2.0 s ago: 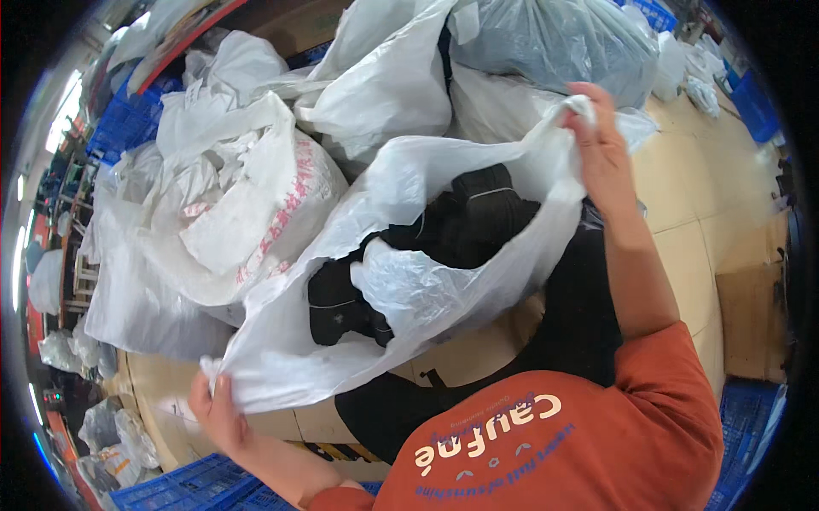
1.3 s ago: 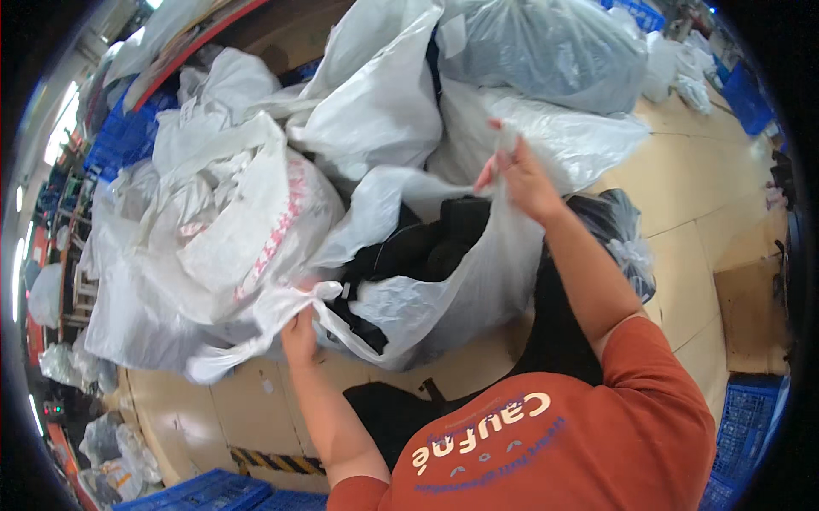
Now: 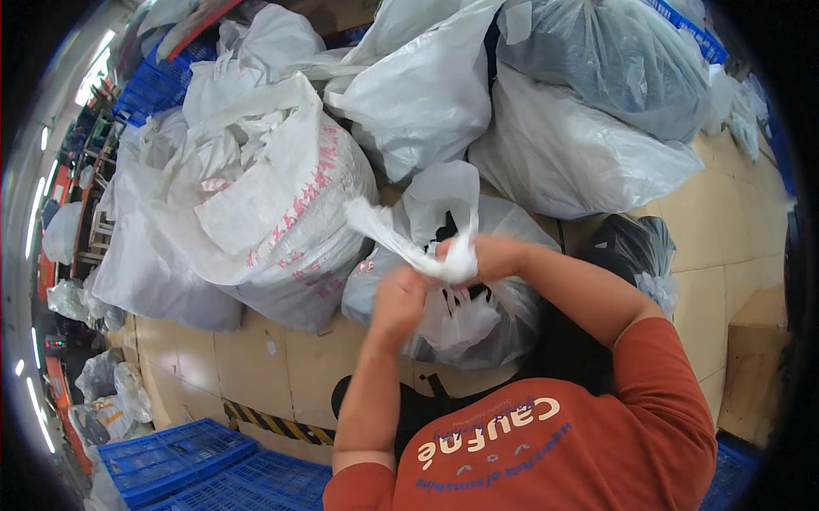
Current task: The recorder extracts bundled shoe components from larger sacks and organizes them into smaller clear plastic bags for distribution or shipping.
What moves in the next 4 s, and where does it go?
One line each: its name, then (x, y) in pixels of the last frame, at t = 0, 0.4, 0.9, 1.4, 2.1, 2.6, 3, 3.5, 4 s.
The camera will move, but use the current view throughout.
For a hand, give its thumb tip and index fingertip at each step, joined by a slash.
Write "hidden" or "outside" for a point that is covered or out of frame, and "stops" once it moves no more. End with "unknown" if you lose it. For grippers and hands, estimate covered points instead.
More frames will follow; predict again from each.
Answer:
white plastic bag of black shoe parts: (454, 281) (455, 268) (411, 314) (433, 302) (434, 289) (437, 294) (441, 291) (428, 295) (425, 297)
left hand: (425, 271)/(429, 268) (417, 273)/(429, 268) (315, 350)/(319, 344) (331, 284)/(336, 284) (440, 295)/(441, 263) (401, 314)/(398, 296) (399, 303)/(410, 290) (374, 298)/(378, 291) (439, 318)/(411, 286)
right hand: (446, 289)/(437, 280) (450, 311)/(441, 308) (430, 352)/(428, 345) (436, 379)/(441, 373) (401, 328)/(389, 316) (420, 318)/(419, 313) (409, 306)/(406, 304) (433, 333)/(426, 327) (408, 216)/(384, 185)

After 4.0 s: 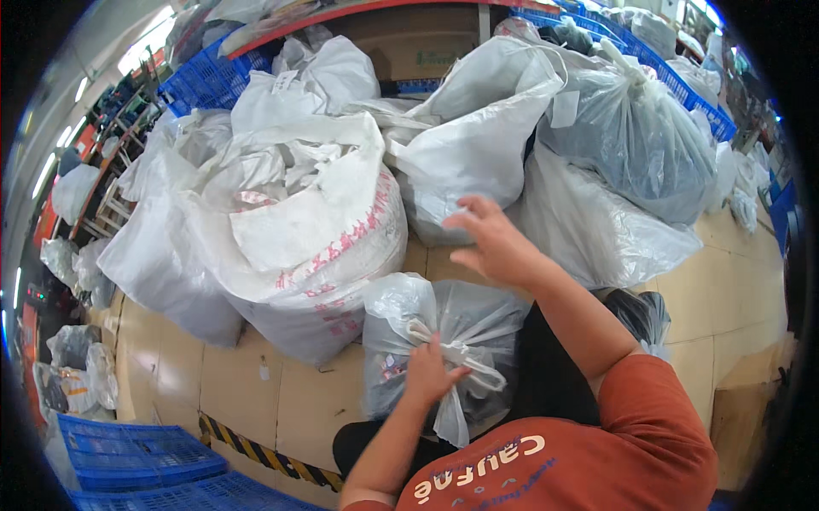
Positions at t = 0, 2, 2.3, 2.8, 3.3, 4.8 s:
white plastic bag of black shoe parts: (442, 347) (431, 90) (421, 89) (453, 135) (431, 123) (431, 123)
white woven sack: (471, 141) (441, 49) (532, 93) (450, 59) (450, 113) (438, 153)
left hand: (457, 367)/(435, 334) (353, 26)/(356, 35) (374, 34)/(378, 44) (426, 77)/(428, 86) (391, 84)/(395, 91) (396, 120)/(389, 114)
right hand: (461, 267)/(447, 235) (490, 38)/(478, 26) (526, 48)/(517, 40) (518, 53)/(517, 48) (537, 95)/(532, 91) (479, 120)/(448, 122)

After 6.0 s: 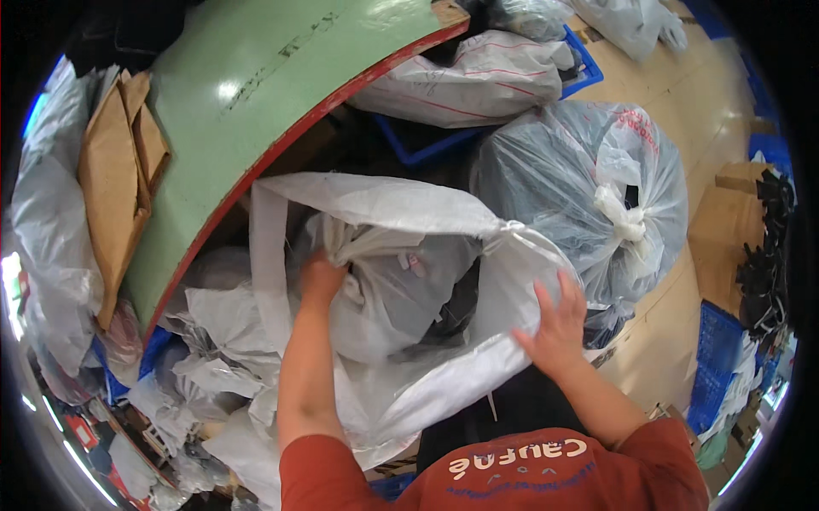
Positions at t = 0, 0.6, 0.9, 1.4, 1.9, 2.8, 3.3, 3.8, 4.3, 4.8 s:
white plastic bag of black shoe parts: (384, 281) (387, 278) (361, 293) (290, 297) stops
small clear bag of black parts: (594, 312) (594, 312) (594, 312) (594, 312) (583, 300) (736, 262) (403, 357) (398, 323) (426, 317) (416, 337)
white woven sack: (409, 313) (455, 273) (587, 318) (366, 295) (388, 307) (418, 394) (303, 355) (299, 473) (334, 430) (361, 383)
left hand: (348, 267)/(325, 250) (320, 224)/(314, 219) (313, 256)/(298, 240) (296, 400)/(267, 390) (327, 401)/(325, 397) (380, 391)/(382, 389) (373, 404)/(379, 400) (362, 435)/(369, 438) (368, 429)/(372, 429) (333, 407)/(338, 407)
right hand: (523, 327)/(541, 284) (555, 311)/(551, 296) (510, 336)/(510, 319) (594, 334)/(601, 331) (596, 321)/(600, 317) (722, 440)/(728, 443) (492, 389)/(485, 382) (445, 407)/(442, 402) (487, 400)/(487, 396) (506, 219)/(511, 205)

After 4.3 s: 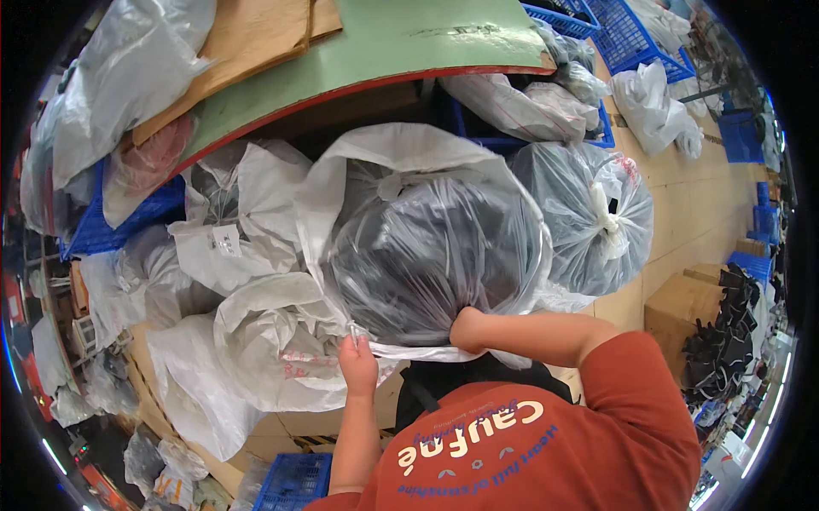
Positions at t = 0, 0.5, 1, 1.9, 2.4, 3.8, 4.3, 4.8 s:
large knotted clear bag with red print and label: (586, 215) (586, 215) (586, 215) (586, 215) (586, 215) (406, 203) (428, 277) (431, 256)
white woven sack: (422, 240) (439, 226) (457, 256) (434, 212) (424, 202) hidden (401, 139) (392, 123)
left hand: (361, 338)/(362, 341) (326, 314)/(324, 321) (309, 303)/(310, 303) (284, 226)/(286, 237) (278, 214)/(279, 222) (356, 267)/(359, 258) (281, 279)/(277, 272) (307, 129)/(307, 127)
right hand: (471, 344)/(469, 343) (527, 195)/(533, 187) (529, 184)/(517, 185) (507, 151)/(503, 159) (552, 183)/(555, 169) (623, 184)/(601, 127) (525, 302)/(505, 273) (497, 229)/(491, 206)

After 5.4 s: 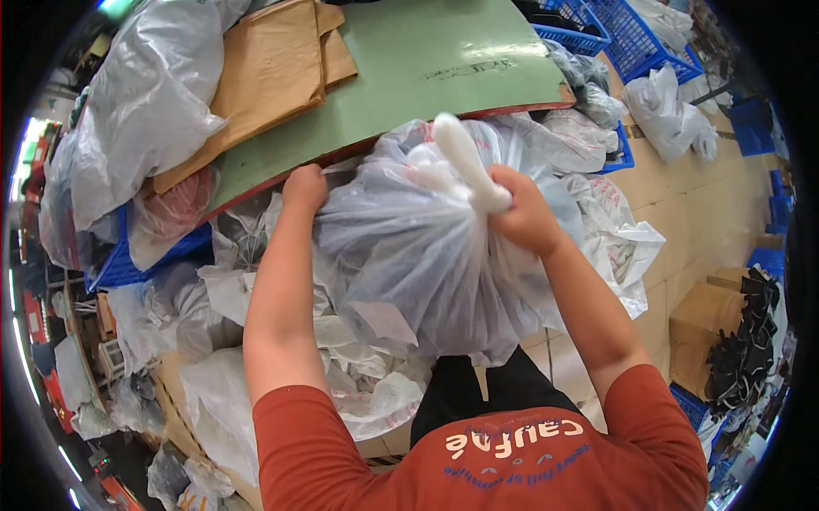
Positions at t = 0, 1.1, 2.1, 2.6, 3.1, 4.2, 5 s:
large knotted clear bag with red print and label: (442, 243) (453, 256) (452, 268) (448, 248) (438, 244) (451, 232) (451, 232)
white woven sack: (335, 181) hidden (502, 155) (525, 171) (531, 182) (462, 312) (446, 342)
left hand: (318, 177)/(317, 177) (343, 182)/(337, 183) (331, 176)/(323, 174) (427, 199)/(400, 169) (399, 338)/(367, 322) (371, 326)/(370, 319) (354, 333)/(353, 320)
right hand: (480, 211)/(479, 195) (453, 305)/(422, 293) (538, 177)/(536, 180) (537, 182)/(540, 178) (541, 239)/(542, 242) (550, 300)/(552, 289) (543, 213)/(552, 211)

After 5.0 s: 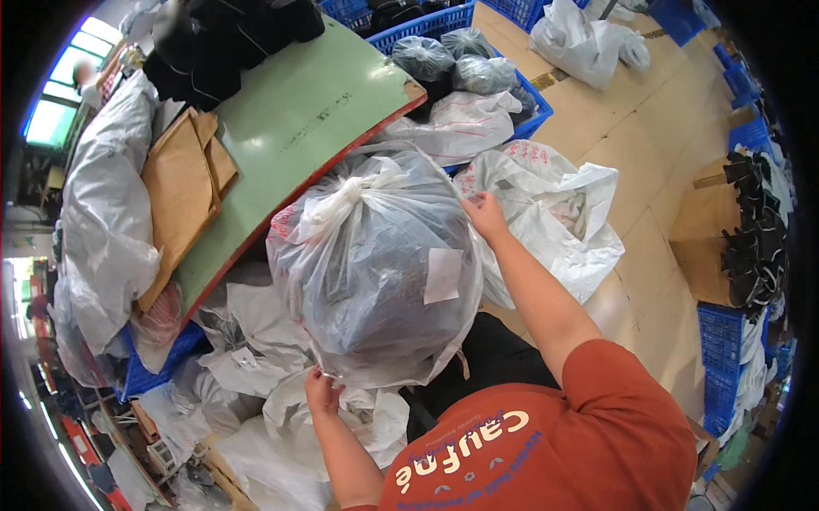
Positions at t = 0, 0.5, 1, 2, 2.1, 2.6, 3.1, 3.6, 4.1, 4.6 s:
white woven sack: (403, 360) (406, 357) (426, 346) (423, 350) (417, 351) (421, 353) (421, 353) (415, 357) (386, 363) (384, 363)
white plastic tie string: hidden hidden hidden hidden (455, 253) (479, 324) (330, 301) (325, 309) (362, 293) (362, 296)
left hand: (327, 374)/(324, 364) (321, 335)/(320, 329) (316, 352)/(317, 347) (332, 373)/(330, 369) (329, 354)/(326, 349) (487, 360)/(483, 359) (307, 366)/(304, 362) (362, 369)/(360, 370) (359, 381)/(364, 375) (355, 384)/(355, 381)
right hand: (460, 206)/(473, 198) (445, 183)/(444, 187) (438, 177)/(440, 177) (447, 237)/(452, 234) (458, 255)/(462, 251) (483, 303)/(476, 296) (376, 246)/(374, 238) (332, 255)/(311, 249) (356, 370)/(349, 367) (349, 363)/(353, 365)

